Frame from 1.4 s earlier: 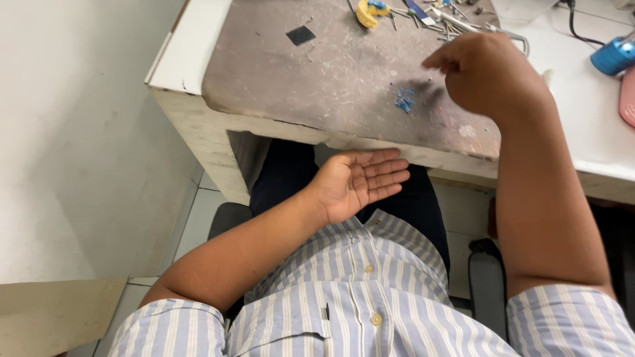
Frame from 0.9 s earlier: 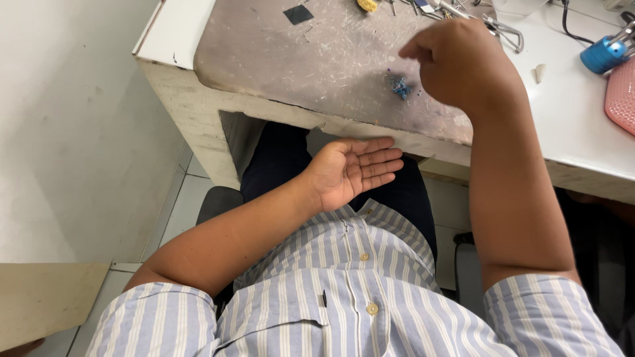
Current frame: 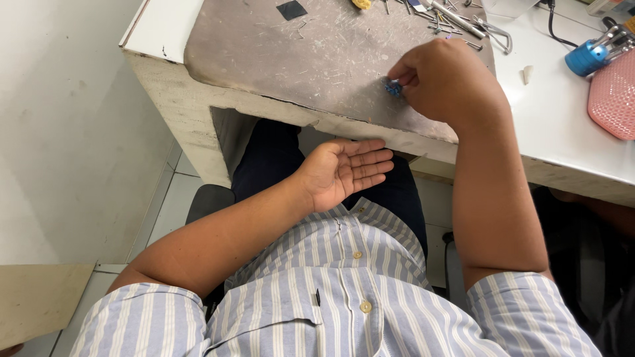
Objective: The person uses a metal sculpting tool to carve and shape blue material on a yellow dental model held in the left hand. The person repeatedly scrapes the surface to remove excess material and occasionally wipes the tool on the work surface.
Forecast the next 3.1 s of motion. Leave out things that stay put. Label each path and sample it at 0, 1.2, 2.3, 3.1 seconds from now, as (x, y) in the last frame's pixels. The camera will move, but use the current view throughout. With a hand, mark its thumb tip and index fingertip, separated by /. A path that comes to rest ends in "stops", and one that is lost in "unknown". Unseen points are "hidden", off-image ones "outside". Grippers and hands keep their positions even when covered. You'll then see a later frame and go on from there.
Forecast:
left hand: (355, 143)/(384, 144) (354, 147)/(379, 150) (342, 134)/(381, 143) (343, 151)/(358, 155)
right hand: (410, 84)/(398, 74) (398, 92)/(385, 76) (399, 80)/(388, 77) (358, 179)/(350, 171)

